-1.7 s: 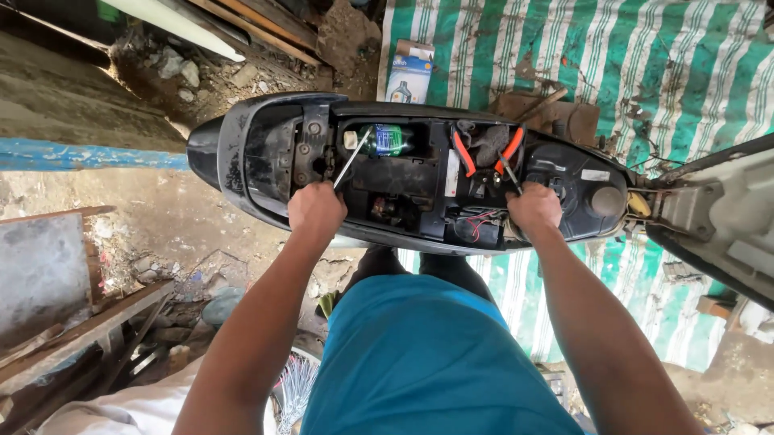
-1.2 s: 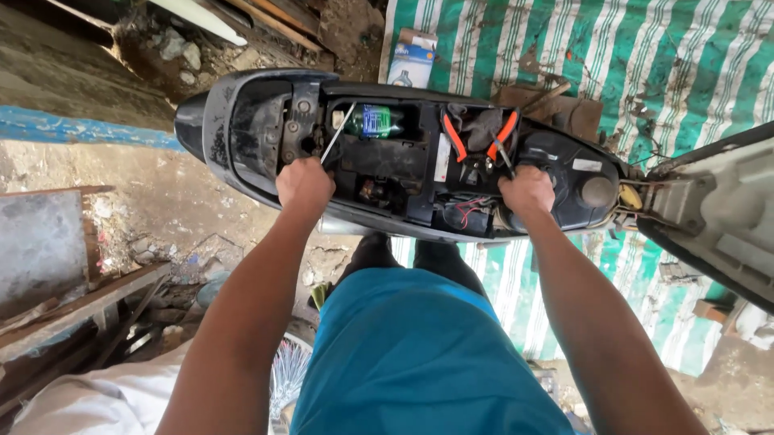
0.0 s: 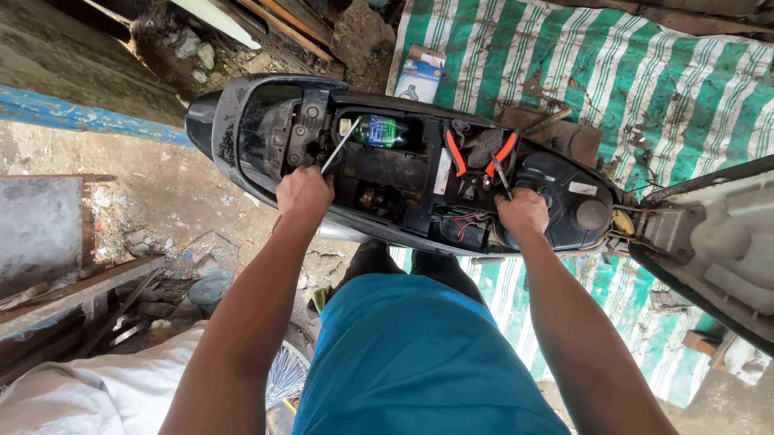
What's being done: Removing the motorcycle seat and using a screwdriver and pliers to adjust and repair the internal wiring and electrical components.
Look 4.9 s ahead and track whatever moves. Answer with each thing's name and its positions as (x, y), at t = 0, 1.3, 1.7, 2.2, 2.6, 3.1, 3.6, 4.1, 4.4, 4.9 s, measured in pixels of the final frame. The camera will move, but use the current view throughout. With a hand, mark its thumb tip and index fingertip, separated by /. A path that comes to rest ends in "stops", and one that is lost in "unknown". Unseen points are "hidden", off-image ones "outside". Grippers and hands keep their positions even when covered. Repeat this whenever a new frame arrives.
long screwdriver with orange and black handle: (324, 168) (362, 211) (359, 196) (414, 122) (420, 125) (418, 123) (422, 125) (428, 126) (428, 124) (434, 121)
short black-handled socket driver: (509, 195) (509, 193) (509, 193) (509, 196) (507, 197) (510, 196) (515, 193) (521, 192) (519, 197) (473, 210)
left hand: (329, 180)/(318, 184) (357, 215)/(358, 211) (366, 212)/(357, 210) (413, 131)/(406, 125) (421, 119)/(419, 118) (423, 119)/(418, 125) (415, 126)/(414, 129) (428, 126)/(419, 129) (424, 117)/(419, 121) (434, 114)/(433, 118)
right hand: (500, 198)/(510, 197) (498, 200)/(512, 202) (497, 201)/(511, 204) (498, 204)/(511, 209) (498, 204)/(509, 209) (498, 201)/(509, 209) (503, 198)/(513, 212) (503, 205)/(514, 217) (496, 212)/(511, 219) (450, 206)/(477, 216)

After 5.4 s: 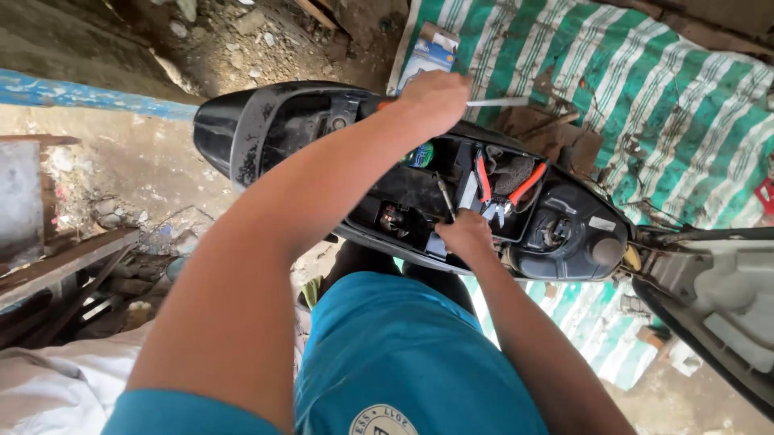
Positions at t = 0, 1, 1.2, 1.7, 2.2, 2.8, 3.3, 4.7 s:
long screwdriver with orange and black handle: (455, 104) (368, 173) (365, 169) (372, 167) (374, 163) (390, 171) (385, 170) (367, 117)
short black-handled socket driver: (452, 210) (442, 215) (448, 212) (464, 216) (463, 215) (474, 219) (477, 223) (466, 188)
left hand: (441, 110)/(443, 115) (356, 179)/(355, 176) (353, 177)/(353, 182) (363, 182)/(362, 190) (362, 180)/(364, 192) (378, 187)/(380, 201) (371, 185)/(373, 194) (368, 128)/(361, 109)
right hand: (437, 227)/(452, 231) (438, 224)/(464, 206) (428, 227)/(460, 205) (438, 233)/(469, 207) (440, 230)/(475, 205) (451, 231)/(482, 206) (451, 231)/(481, 205) (462, 197)/(470, 180)

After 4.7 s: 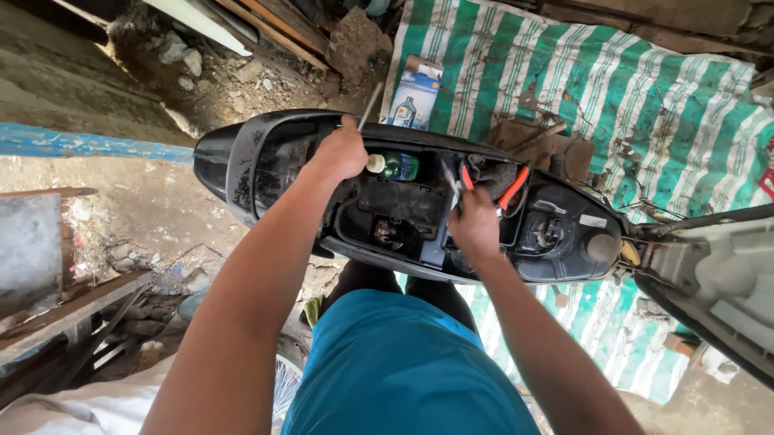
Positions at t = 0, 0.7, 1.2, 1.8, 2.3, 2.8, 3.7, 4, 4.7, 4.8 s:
long screwdriver with orange and black handle: (356, 137) (357, 125) (367, 121) (356, 130) (358, 129) (357, 128) (371, 131) (367, 131) stops
short black-handled socket driver: (457, 197) (445, 165) (455, 162) (455, 172) (454, 230) (453, 226) (464, 234) (461, 234) stops
left hand: (357, 147)/(350, 131) (353, 141)/(355, 130) (367, 139)/(368, 122) (353, 141)/(363, 133) (356, 144)/(362, 133) (359, 147)/(360, 128) (367, 146)/(369, 120) (364, 142)/(370, 128) stops
right hand: (453, 206)/(459, 189) (446, 179)/(452, 171) (455, 180)/(461, 172) (451, 182)/(463, 181) (423, 234)/(451, 242) (431, 236)/(448, 236) (442, 236)/(459, 237) (442, 235)/(460, 234) (439, 238)/(454, 239) (437, 239)/(452, 239)

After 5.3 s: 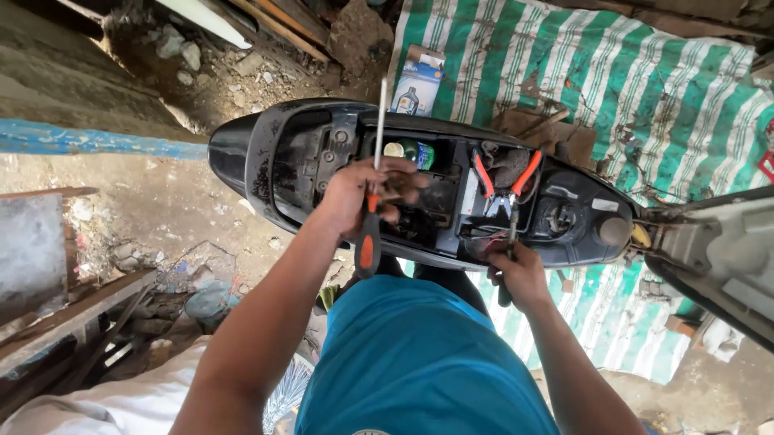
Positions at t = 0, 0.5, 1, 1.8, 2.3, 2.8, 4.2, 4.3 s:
long screwdriver with orange and black handle: (376, 179) (460, 213) (492, 242) (571, 229) (579, 222) stops
short black-handled socket driver: (510, 251) (539, 270) (571, 266) (603, 242) (590, 231) hidden (588, 245) (588, 245)
left hand: (384, 177)/(412, 166) (465, 221)/(510, 210) (507, 245)/(526, 240) (578, 250)/(574, 219) (572, 244)/(568, 221) (423, 240)/(412, 237) (458, 238)/(441, 205) (459, 239)/(442, 206)
right hand: (491, 256)/(487, 252) (509, 266)/(516, 249) (553, 262)/(559, 257) (590, 251)/(607, 236) (574, 232)/(598, 223) (558, 190)/(570, 162) (539, 159)/(537, 137) (544, 159)/(543, 135)

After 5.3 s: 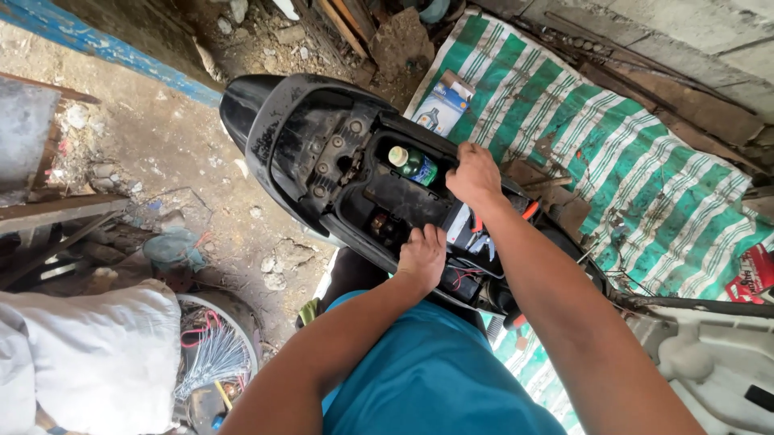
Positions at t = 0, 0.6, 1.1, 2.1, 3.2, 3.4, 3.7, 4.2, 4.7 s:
left hand: (434, 252)/(435, 236) (401, 143)/(408, 128) (393, 132)/(390, 120) (348, 188)/(338, 182) (342, 187)/(340, 196) (344, 190)/(341, 197) (346, 186)/(340, 194) (384, 243)/(380, 238) (398, 251)/(388, 251)

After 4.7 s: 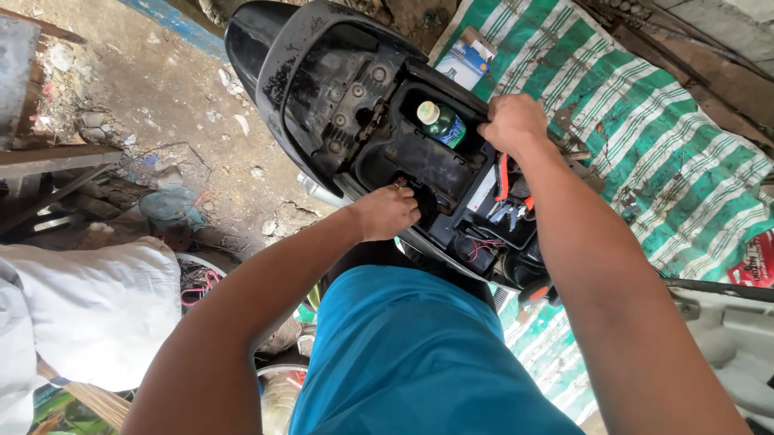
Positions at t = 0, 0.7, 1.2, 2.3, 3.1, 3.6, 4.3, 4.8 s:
black motorcycle with open seat: (469, 184) (476, 184) (480, 189) (489, 187) (469, 183) (467, 195) (484, 201) (484, 201)
left hand: (417, 218)/(407, 217) (426, 219)/(417, 223) (433, 220)/(423, 223) (438, 219)/(428, 225) (411, 222)/(410, 222) (394, 222)/(405, 207) (400, 228)/(407, 219) (400, 245)/(356, 227)
right hand: (482, 132)/(490, 122) (494, 132)/(506, 126) (501, 134)/(517, 125) (506, 131)/(521, 125) (547, 250)/(543, 250) outside outside (470, 295)/(470, 280)

